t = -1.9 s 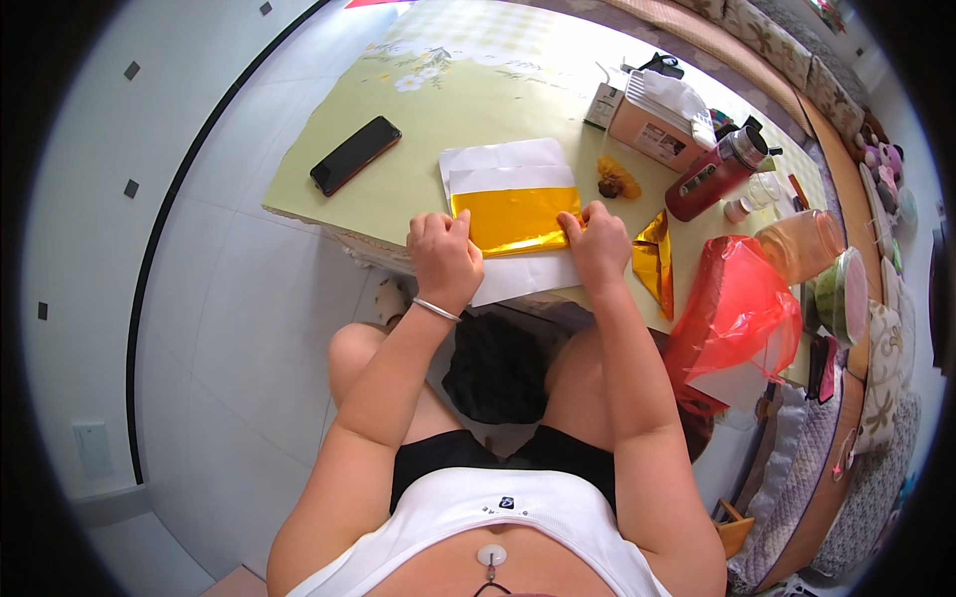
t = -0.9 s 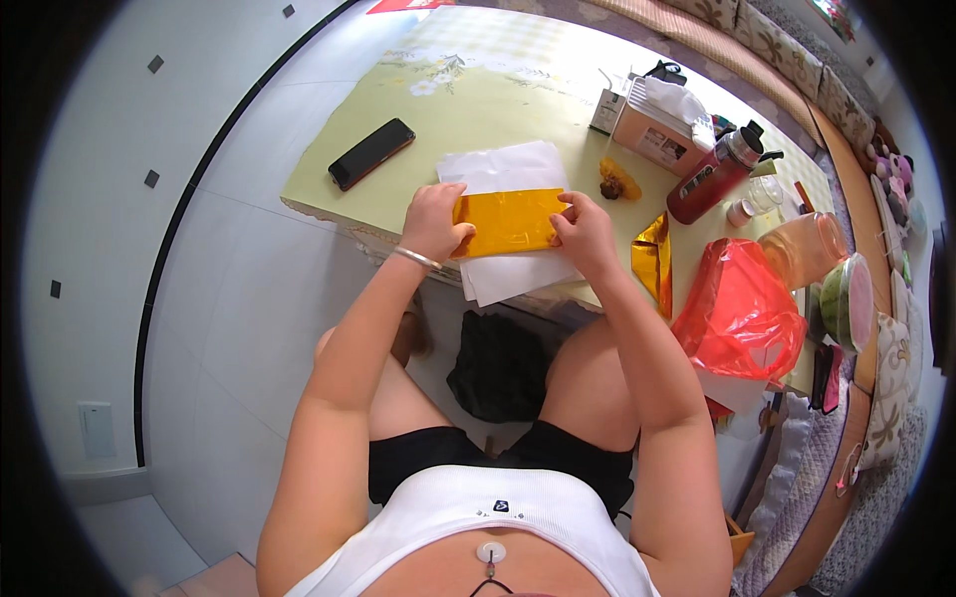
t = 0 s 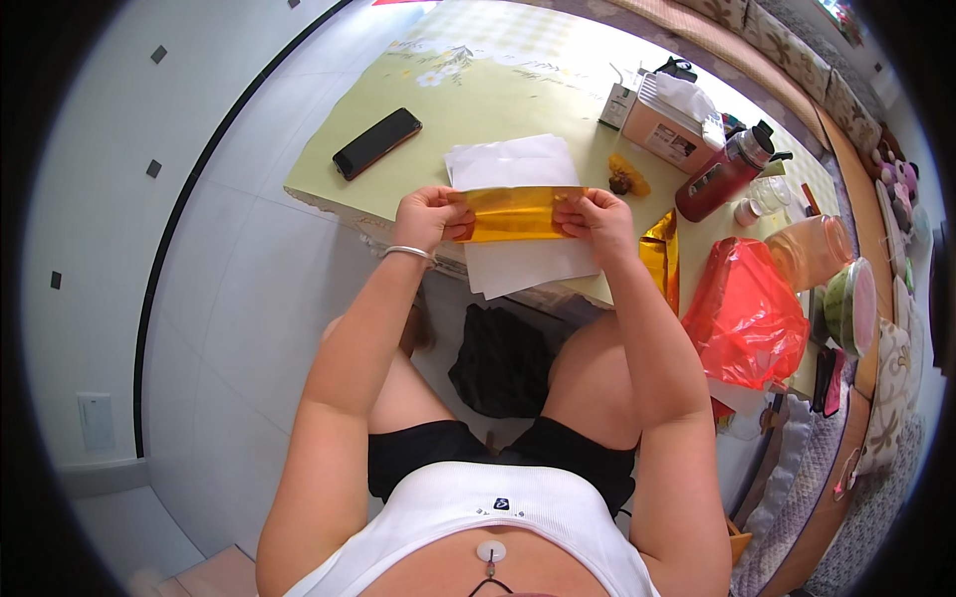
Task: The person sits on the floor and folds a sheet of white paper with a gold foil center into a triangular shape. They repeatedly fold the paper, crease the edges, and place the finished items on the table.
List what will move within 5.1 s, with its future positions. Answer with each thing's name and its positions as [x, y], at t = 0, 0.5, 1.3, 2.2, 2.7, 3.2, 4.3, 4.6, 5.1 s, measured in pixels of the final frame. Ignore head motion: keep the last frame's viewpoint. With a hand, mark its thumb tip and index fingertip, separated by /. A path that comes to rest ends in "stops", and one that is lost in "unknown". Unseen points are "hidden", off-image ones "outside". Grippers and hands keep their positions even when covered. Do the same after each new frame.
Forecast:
gold foil paper sheet: [517, 213] [520, 230] [521, 239] [521, 242] [524, 242] [521, 242] [513, 225] [531, 210] [530, 232]
white paper sheets: [517, 182] [517, 182] [517, 182] [517, 182] [517, 182] [517, 182] [535, 231] [535, 218] [530, 199]
left hand: [464, 199]/[462, 198] [473, 216]/[468, 223] [471, 235]/[457, 232] [471, 230]/[473, 209] [477, 247]/[522, 236] [463, 248]/[480, 218] [482, 214]/[500, 230] [518, 276]/[517, 253] [492, 238]/[482, 239]
right hand: [570, 192]/[571, 198] [574, 213]/[581, 224] [572, 245]/[586, 252] [570, 245]/[583, 248] [511, 283]/[528, 237] [575, 260]/[574, 239] [558, 293]/[543, 267] [546, 278]/[548, 276] [564, 234]/[572, 234]

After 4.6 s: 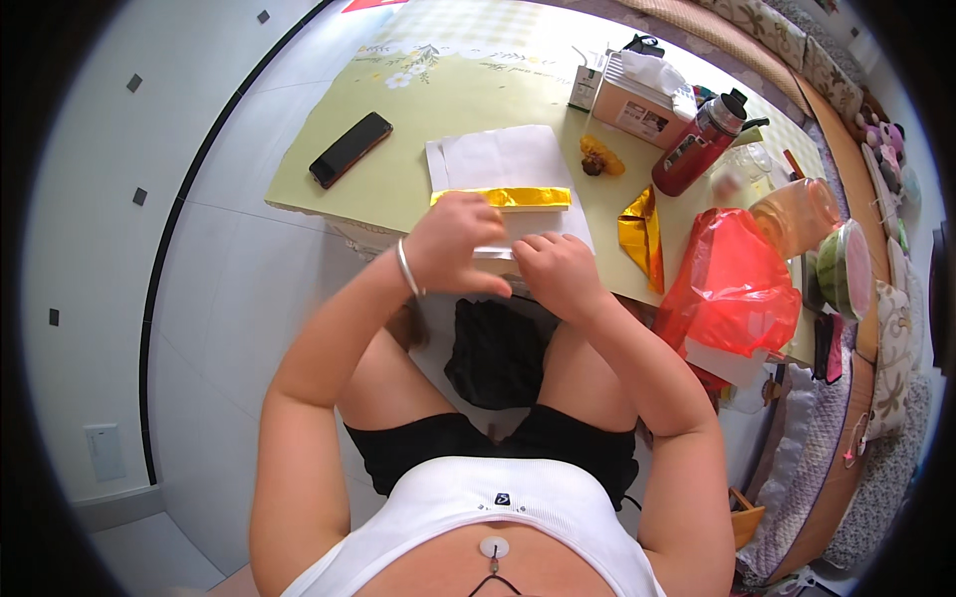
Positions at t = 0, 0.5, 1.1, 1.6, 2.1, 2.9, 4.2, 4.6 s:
gold foil paper sheet: [505, 199] [506, 221] [505, 213] [503, 210] [504, 208] [506, 204] [487, 200] [486, 205]
left hand: [497, 265]/[494, 242] [470, 231]/[461, 232] [473, 213]/[454, 190] [527, 280]/[508, 215] [529, 282]/[526, 223] [478, 229]/[474, 227] [500, 222]/[492, 231] [478, 238]/[471, 235]
right hand: [527, 265]/[529, 263] [542, 220]/[551, 219] [537, 195]/[557, 195] [547, 192]/[559, 196] [542, 198]/[563, 166] [555, 228]/[548, 216] [499, 282]/[512, 220] [498, 290]/[492, 230]

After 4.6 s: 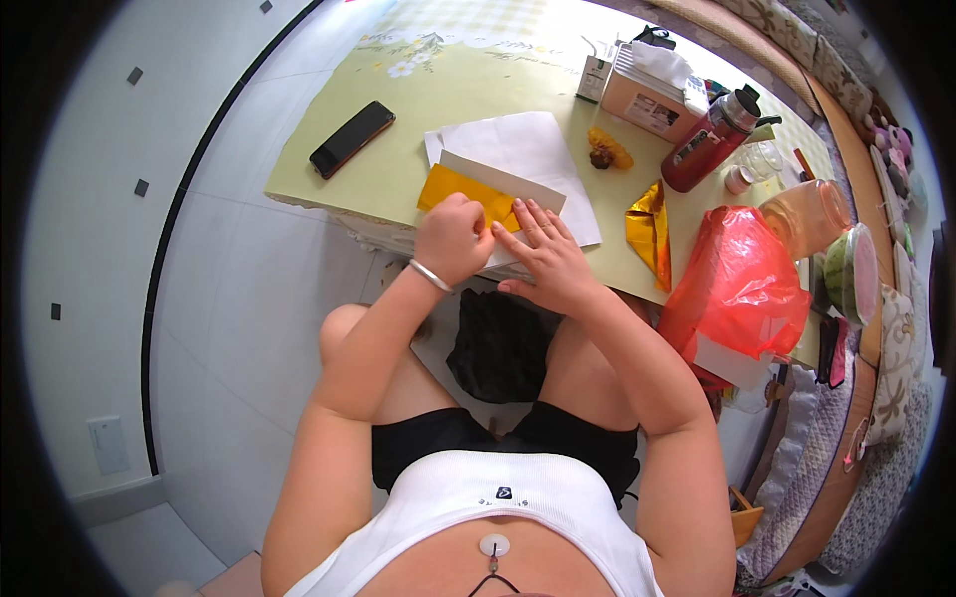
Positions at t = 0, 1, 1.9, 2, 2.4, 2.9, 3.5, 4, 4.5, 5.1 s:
gold foil paper sheet: [490, 199] [487, 202] [496, 221] [495, 222] [499, 218] [501, 216] [498, 218] [498, 223] [508, 223] [509, 232]
left hand: [481, 231]/[474, 229] [421, 225]/[445, 200] [461, 254]/[471, 242] [458, 247]/[463, 238] [469, 227]/[459, 225] [467, 226]/[458, 229] [468, 276]/[476, 232] [481, 242]/[472, 225] [476, 217]/[474, 194] [466, 247]/[470, 224]
right hand: [501, 285]/[496, 224] [512, 285]/[498, 228] [509, 242]/[518, 235] [500, 249]/[513, 240] [498, 240]/[513, 242] [499, 236]/[491, 216] [496, 237]/[489, 214] [508, 228]/[502, 195] [539, 195]/[505, 170] [550, 240]/[542, 199]

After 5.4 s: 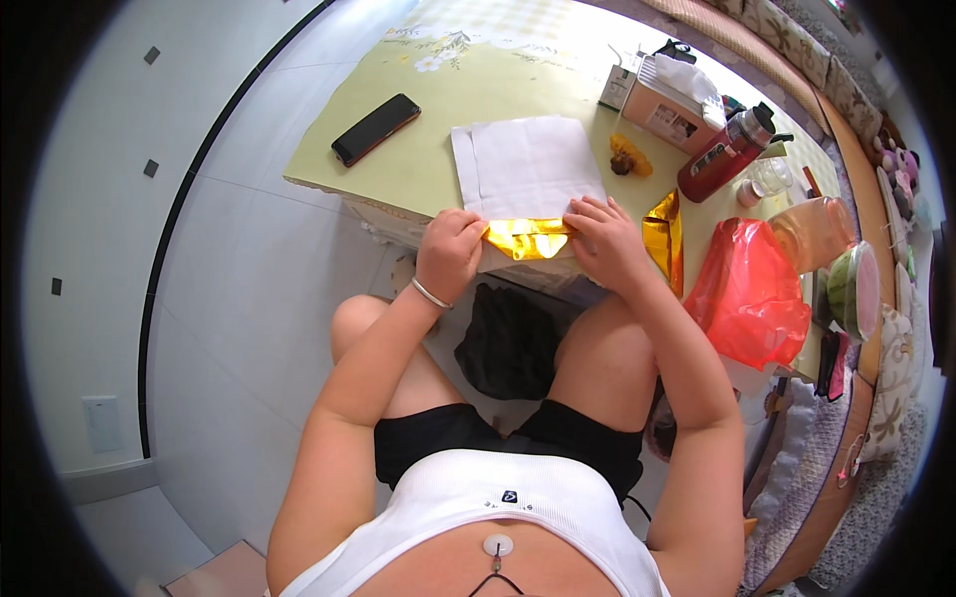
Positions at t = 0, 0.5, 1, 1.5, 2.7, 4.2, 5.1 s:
gold foil paper sheet: [527, 237] [509, 197] [513, 215] [621, 197] [668, 236] [675, 244] [675, 244]
red plastic bag with paper stack: [747, 300] [747, 300] [747, 300] [747, 300] [747, 300] [592, 391] [572, 404]
left hand: [478, 235]/[485, 222] [449, 214]/[449, 207] [450, 218]/[452, 209] [491, 212]/[491, 178] [474, 204]/[481, 192] [577, 400]/[604, 381] [545, 402]/[564, 373]
right hand: [575, 238]/[570, 217] [568, 212]/[564, 203] [565, 232]/[560, 229] [669, 231]/[667, 218] [674, 283]/[677, 274] [592, 408]/[601, 397] [562, 372]/[554, 351]

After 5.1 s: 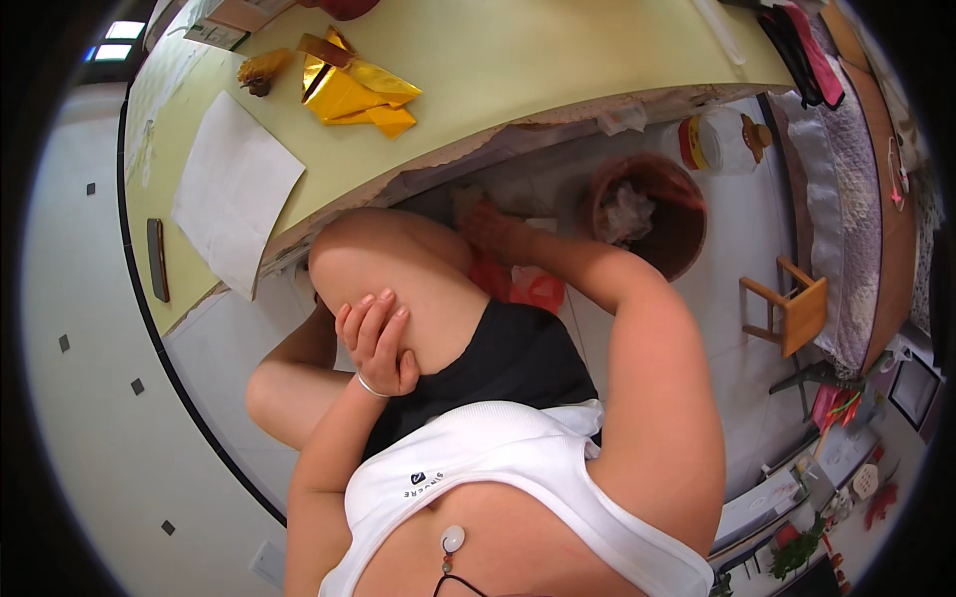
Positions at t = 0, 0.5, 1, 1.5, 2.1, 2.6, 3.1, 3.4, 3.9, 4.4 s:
red plastic bag with paper stack: [512, 281] [517, 279] [511, 273] [448, 369] [734, 404] [818, 351] [837, 350] [805, 345] [811, 330] [814, 360]
left hand: [406, 350]/[399, 309] [409, 349]/[405, 308] [398, 355]/[390, 318] [387, 356]/[369, 328] [396, 345]/[388, 318] [411, 331]/[414, 295] [384, 334]/[387, 291] [379, 348]/[385, 304] [387, 359]/[395, 318] [333, 328]/[305, 298]
right hand: [487, 250]/[462, 238] [493, 259]/[469, 242] [530, 274]/[518, 259] [561, 250]/[558, 216] [774, 336]/[771, 292] [822, 353]/[824, 335] [820, 355]/[816, 341] [790, 321]/[783, 309] [784, 293]/[767, 275] [718, 145]/[712, 129]

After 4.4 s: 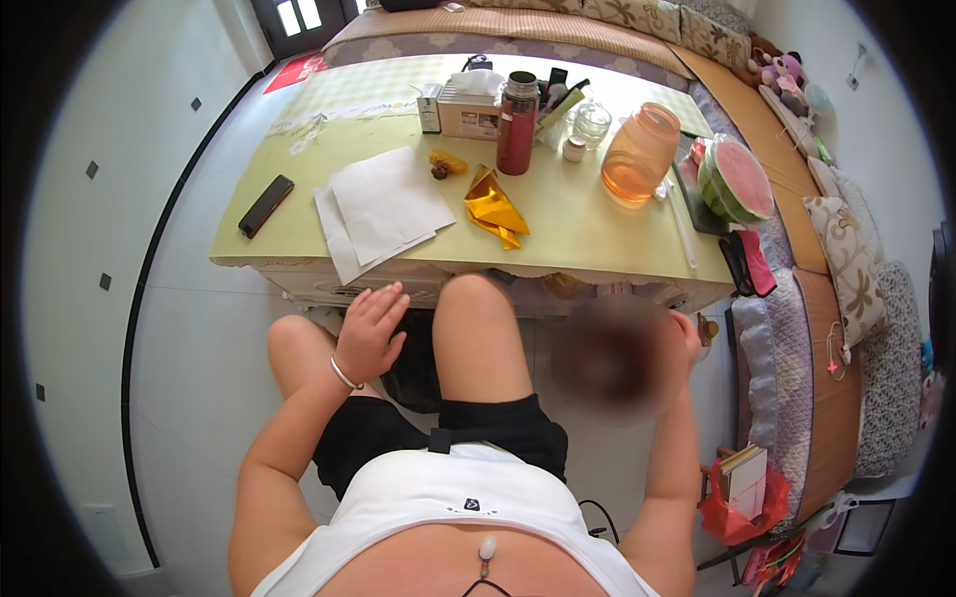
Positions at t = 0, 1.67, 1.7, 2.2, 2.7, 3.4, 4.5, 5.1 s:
gold foil paper sheet: [496, 210] [404, 234] [403, 233] [405, 240] [407, 244] [405, 245] [516, 208] [541, 219]
left hand: [400, 333]/[407, 298] [381, 234]/[377, 210] [379, 235]/[375, 214] [372, 235]/[373, 215] [366, 232]/[370, 219] [369, 232]/[366, 212] [376, 224]/[377, 206] [471, 254]/[463, 214]
right hand: [671, 318]/[670, 309] [435, 237]/[437, 215] [435, 238]/[437, 218] [444, 227]/[439, 219] [454, 234]/[442, 226] [445, 237]/[442, 222] [533, 222]/[529, 228] [558, 229]/[564, 222]

